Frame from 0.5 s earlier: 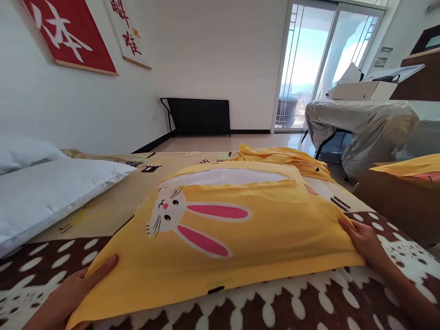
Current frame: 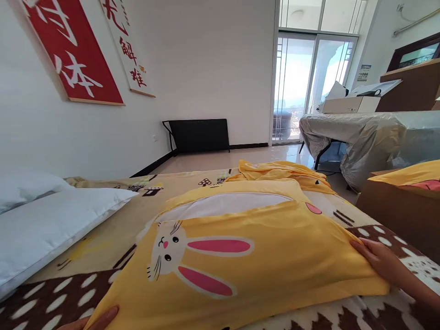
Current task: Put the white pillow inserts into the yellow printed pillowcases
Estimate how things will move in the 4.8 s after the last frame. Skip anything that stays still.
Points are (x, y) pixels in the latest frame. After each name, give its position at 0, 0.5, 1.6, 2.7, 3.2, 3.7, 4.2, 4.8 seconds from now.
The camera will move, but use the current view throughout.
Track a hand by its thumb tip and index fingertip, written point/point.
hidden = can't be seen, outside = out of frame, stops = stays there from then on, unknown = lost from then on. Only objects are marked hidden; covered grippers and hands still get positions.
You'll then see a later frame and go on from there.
yellow rabbit-print pillowcase with white pillow insert: (237, 249) (229, 252) (234, 237) (226, 198) (228, 216) (232, 211) (240, 208) (237, 207)
right hand: (347, 242)/(359, 255) (306, 218)/(299, 200) (273, 201)/(276, 192) (282, 179)/(292, 187) (284, 204)/(293, 215) (294, 228)/(309, 232) (295, 236)/(313, 231) (283, 211)/(288, 217)

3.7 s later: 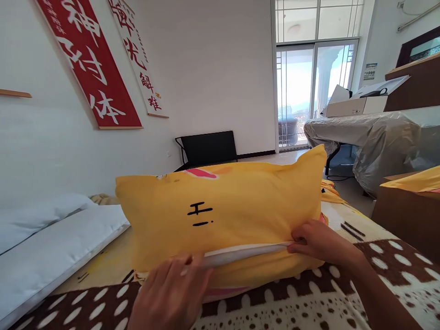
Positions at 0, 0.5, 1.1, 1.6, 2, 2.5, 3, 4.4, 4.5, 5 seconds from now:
yellow rabbit-print pillowcase with white pillow insert: (223, 229) (232, 224) (231, 223) (230, 230) (233, 231) (223, 238) (223, 237) (226, 231) (224, 231) (230, 223)
left hand: (197, 274)/(202, 256) (222, 229)/(230, 230) (225, 233)/(231, 243) (252, 255)/(243, 258) (254, 260)/(246, 262) (253, 273)/(249, 280) (247, 274)/(250, 281) (248, 260)/(247, 268) (247, 259)/(246, 270) (237, 235)/(236, 244)
right hand: (289, 246)/(305, 250) (290, 255)/(309, 249) (280, 225)/(286, 232) (289, 233)/(292, 235) (311, 214)/(313, 224) (316, 239)/(318, 238) (328, 240)/(324, 241) (317, 233)/(314, 235) (318, 231)/(315, 231) (316, 225)/(319, 221)

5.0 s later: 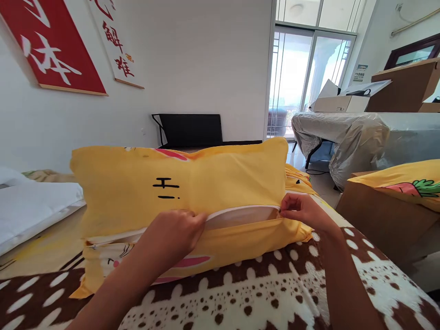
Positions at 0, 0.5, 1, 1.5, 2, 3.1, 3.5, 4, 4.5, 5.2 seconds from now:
left hand: (193, 223)/(192, 232) (274, 238)/(275, 239) (266, 228)/(269, 235) (258, 226)/(260, 236) (261, 223)/(261, 227) (259, 220)/(260, 228) (255, 218)/(259, 222) (257, 217)/(261, 222) stops
right hand: (279, 215)/(283, 212) (278, 220)/(282, 218) (267, 218)/(273, 214) (264, 214)/(270, 210) (270, 211)/(276, 210) (263, 220)/(268, 215) (260, 218)/(259, 212) (271, 216)/(265, 215) (268, 216)/(264, 217) (269, 218)/(266, 219)

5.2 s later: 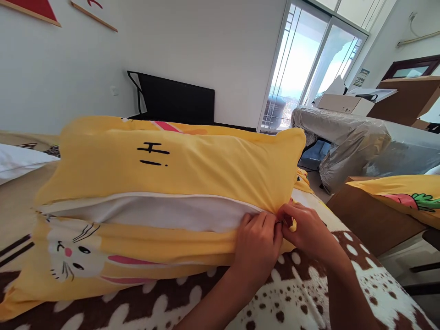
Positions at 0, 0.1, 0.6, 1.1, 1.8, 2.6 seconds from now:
right hand: (286, 225)/(283, 227) (285, 224)/(284, 227) (285, 226)/(282, 225) (284, 226)/(282, 226) (277, 221)/(283, 227) (277, 218)/(285, 224)

